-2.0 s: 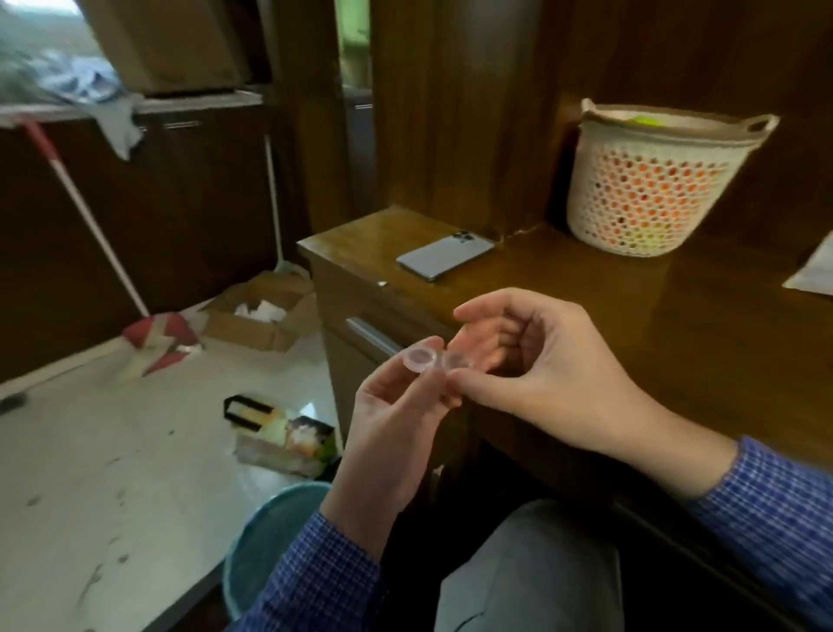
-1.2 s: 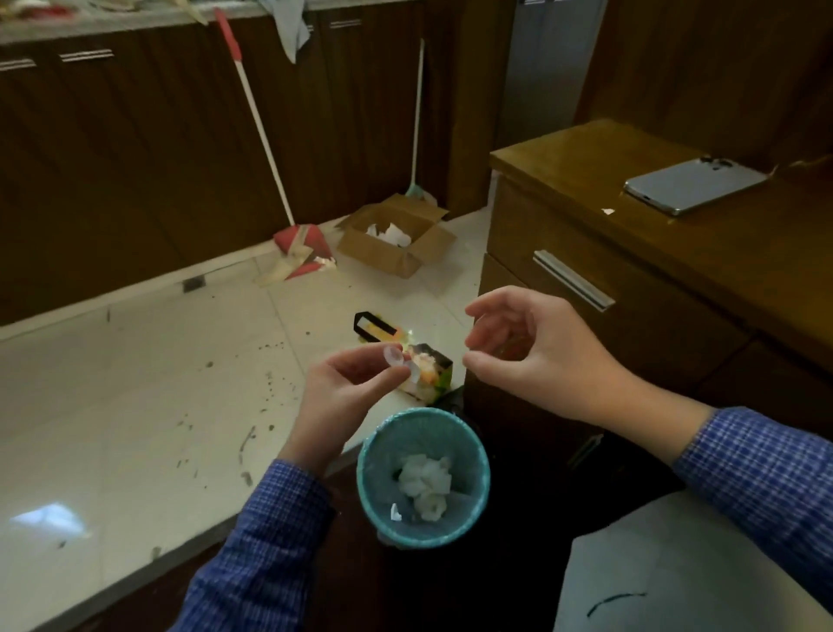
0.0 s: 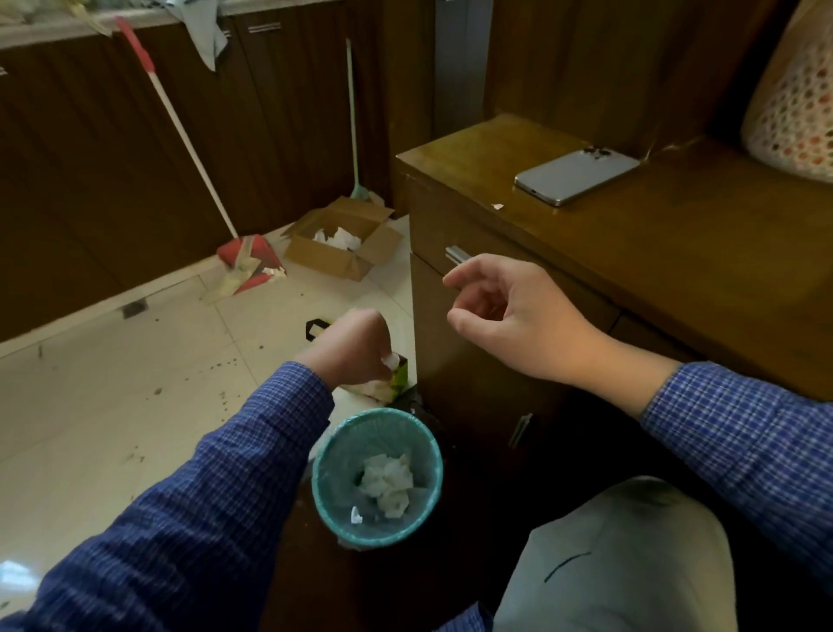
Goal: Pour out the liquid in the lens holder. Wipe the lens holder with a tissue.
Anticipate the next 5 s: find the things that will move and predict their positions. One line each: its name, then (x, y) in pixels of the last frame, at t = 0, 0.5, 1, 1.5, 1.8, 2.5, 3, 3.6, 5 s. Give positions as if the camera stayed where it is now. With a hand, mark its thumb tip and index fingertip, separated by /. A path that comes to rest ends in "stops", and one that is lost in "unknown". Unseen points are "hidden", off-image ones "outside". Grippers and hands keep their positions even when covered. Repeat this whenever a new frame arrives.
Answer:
clear double-well contact lens holder: (391, 361) (671, 194) outside outside outside outside outside outside outside
left hand: (391, 370)/(389, 355) (697, 200)/(681, 195) outside outside outside outside outside outside outside
right hand: (445, 313)/(442, 282) (736, 248)/(745, 195) outside outside outside outside outside outside outside

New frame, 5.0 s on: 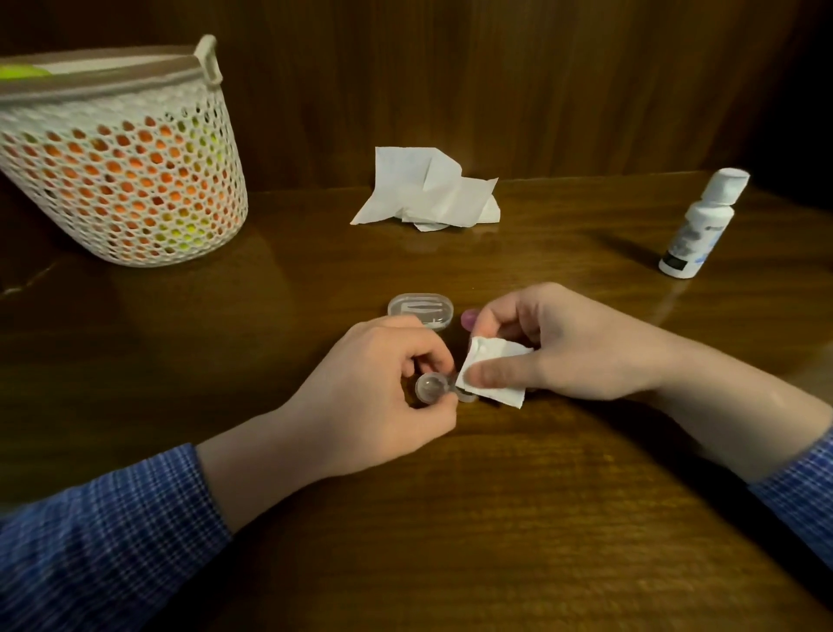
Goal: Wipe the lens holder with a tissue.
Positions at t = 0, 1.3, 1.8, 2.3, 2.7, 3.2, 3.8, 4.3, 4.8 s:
clear double-well contact lens holder: (444, 388) (436, 350) (452, 348) (450, 364) (455, 366) (460, 343) (453, 337) (462, 320) (444, 299)
small folded white tissue: (496, 369) (484, 354) (504, 330) (487, 336) (488, 337) (495, 315) (484, 321) (495, 322) (489, 312)
left hand: (457, 397)/(464, 377) (446, 373)/(459, 331) (452, 342)/(460, 316) (440, 352)/(455, 332) (445, 356)/(458, 334) (454, 342)/(460, 304) (448, 317)/(480, 347) (448, 341)/(471, 336) (438, 321)/(457, 304)
right hand: (465, 380)/(465, 369) (451, 354)/(462, 349) (463, 331)/(480, 339) (460, 333)/(461, 337) (451, 338)/(470, 345) (455, 318)/(468, 342) (454, 326)/(455, 318) (458, 331)/(490, 307) (456, 319)/(475, 319)

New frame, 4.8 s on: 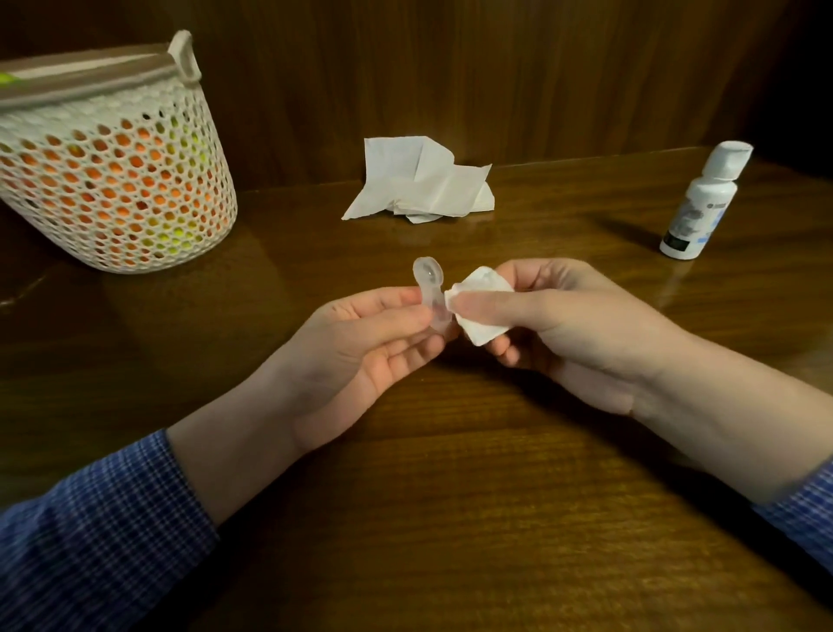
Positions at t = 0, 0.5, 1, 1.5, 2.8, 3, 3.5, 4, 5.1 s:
clear double-well contact lens holder: (433, 293) (452, 309) (451, 298) (446, 323) (445, 323) (447, 348) (439, 319) stops
small folded white tissue: (479, 305) (482, 335) (474, 317) (486, 305) (482, 334) (462, 357) (487, 318) (483, 331) (494, 319)
left hand: (426, 317)/(448, 298) (435, 352)/(451, 329) (432, 343)/(459, 317) (440, 341)/(459, 292) (444, 353)/(462, 373) (446, 360)/(463, 386) (439, 342)/(460, 350) (441, 353)/(459, 362) (446, 348)/(461, 358)
right hand: (445, 314)/(464, 313) (441, 339)/(459, 335) (435, 324)/(464, 324) (452, 303)/(467, 303) (445, 342)/(460, 338) (446, 352)/(457, 352) (457, 328)/(468, 315) (469, 345)/(463, 328) (475, 336)/(477, 315)

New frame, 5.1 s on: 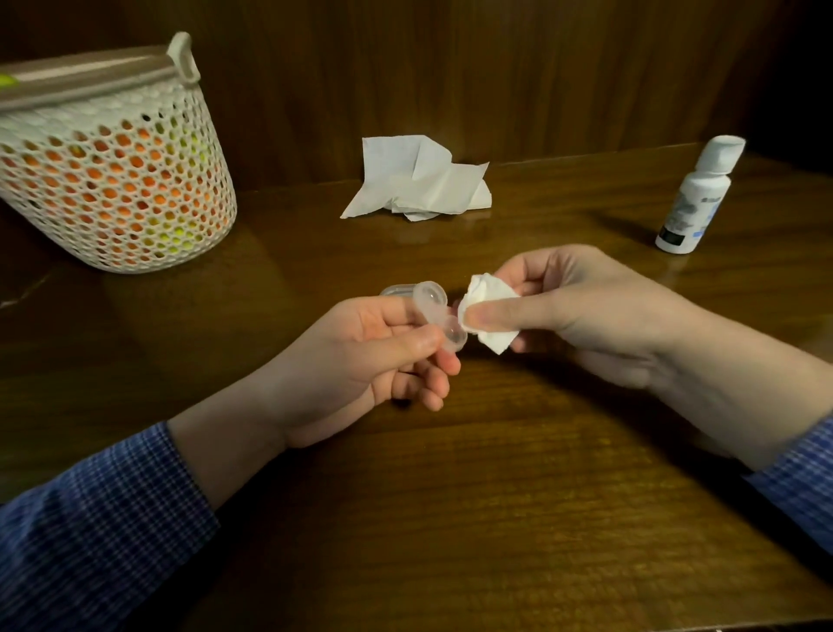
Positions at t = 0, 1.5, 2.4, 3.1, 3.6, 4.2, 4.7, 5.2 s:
clear double-well contact lens holder: (440, 317) (444, 325) (449, 331) (452, 334) (447, 330) (443, 327) (435, 316) (449, 322)
small folded white tissue: (489, 311) (469, 298) (462, 292) (467, 304) (465, 302) (474, 303) (475, 321) (495, 305)
left hand: (442, 341)/(457, 351) (445, 327)/(469, 351) (446, 325)/(477, 351) (447, 341)/(472, 337) (440, 336)/(467, 317) (447, 339)/(455, 326) (439, 334)/(444, 300) (455, 336)/(460, 313)
right hand: (470, 328)/(473, 308) (465, 306)/(463, 289) (456, 297)/(462, 268) (460, 318)/(454, 285) (457, 319)/(458, 274) (463, 326)/(463, 289) (453, 338)/(442, 317) (457, 316)/(468, 304)

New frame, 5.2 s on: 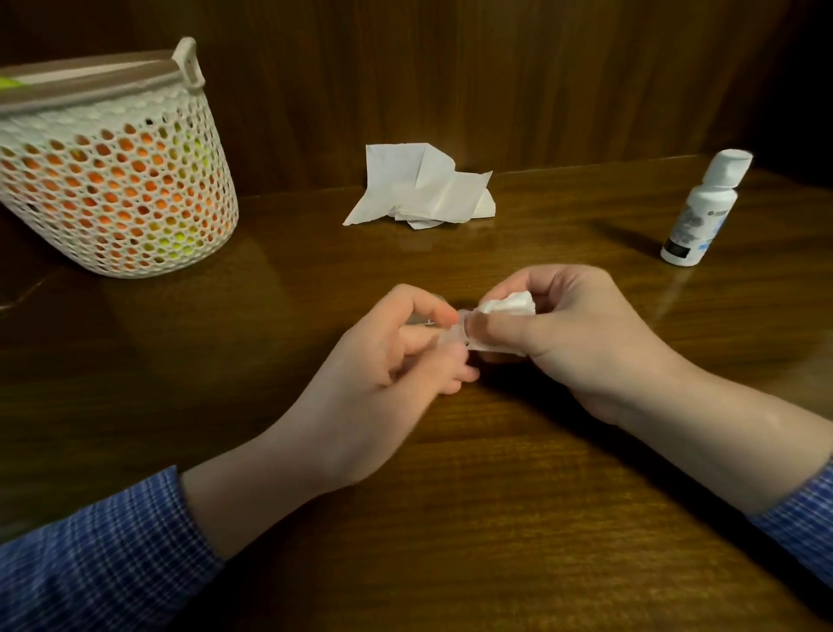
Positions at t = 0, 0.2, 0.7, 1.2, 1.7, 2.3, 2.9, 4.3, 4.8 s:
clear double-well contact lens holder: (456, 334) (459, 351) (455, 347) (446, 340) (436, 322) (426, 309) (435, 317) (440, 331) (442, 332)
small folded white tissue: (502, 317) (505, 308) (495, 319) (482, 322) (485, 303) (476, 324) (488, 303) (502, 299) (488, 315)
left hand: (462, 349)/(467, 325) (443, 338)/(456, 320) (448, 348)/(467, 315) (435, 342)/(450, 318) (424, 318)/(449, 306) (423, 312)/(425, 283) (436, 324)/(431, 293) (427, 323)/(450, 309) (431, 317)/(463, 318)
right hand: (464, 328)/(475, 316) (464, 325)/(477, 314) (461, 330)/(460, 314) (453, 333)/(461, 315) (457, 321)/(469, 284) (450, 339)/(448, 314) (464, 314)/(468, 291) (474, 310)/(486, 256) (462, 320)/(472, 272)

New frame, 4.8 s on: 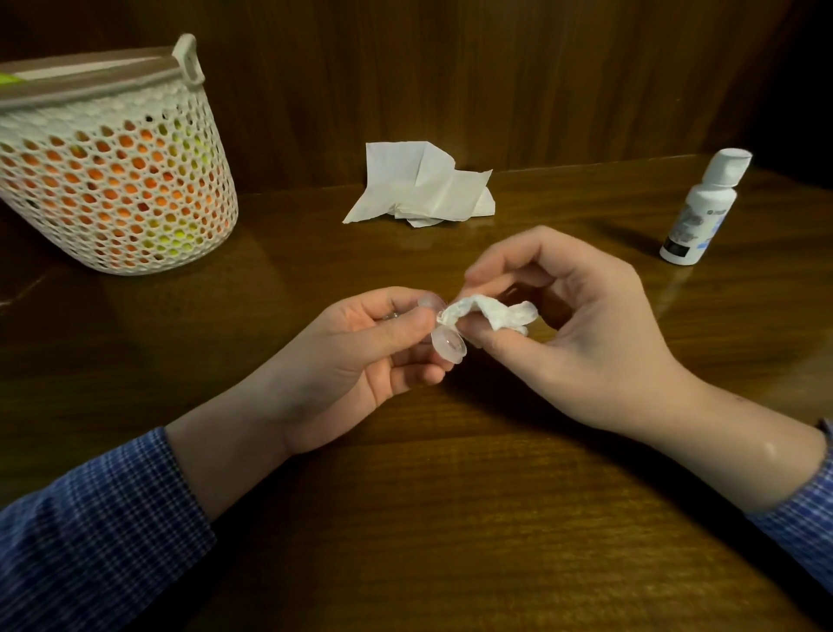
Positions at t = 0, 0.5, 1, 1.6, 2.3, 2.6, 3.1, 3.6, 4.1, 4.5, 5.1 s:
clear double-well contact lens holder: (441, 330) (440, 326) (434, 364) (417, 383) (373, 361) hidden hidden hidden hidden hidden hidden
small folded white tissue: (487, 313) (480, 322) (540, 280) (534, 291) (537, 305) (549, 291) (526, 335) (509, 296) (483, 326) (490, 334) (493, 324)
round pink lens cap: hidden hidden (498, 315) (498, 315) (498, 315) (497, 300) (452, 344) (442, 335) (446, 344) (453, 358) (448, 334)
left hand: (430, 314)/(462, 316) (424, 315)/(446, 310) (433, 380)/(429, 343) (430, 402)/(435, 375) (406, 343)/(399, 321) (421, 343)/(434, 339) (445, 324)/(483, 347) (448, 331)/(473, 341) (444, 332)/(476, 345) (452, 343)/(476, 363) (453, 365)/(458, 312)
right hand: (460, 318)/(470, 269) (460, 327)/(460, 284) (516, 284)/(514, 265) (514, 293)/(504, 281) (477, 325)/(493, 302) (480, 306)/(491, 299) (448, 360)/(442, 326) (505, 319)/(472, 284) (458, 333)/(456, 317) (459, 339)/(449, 337) (445, 323)/(453, 340)

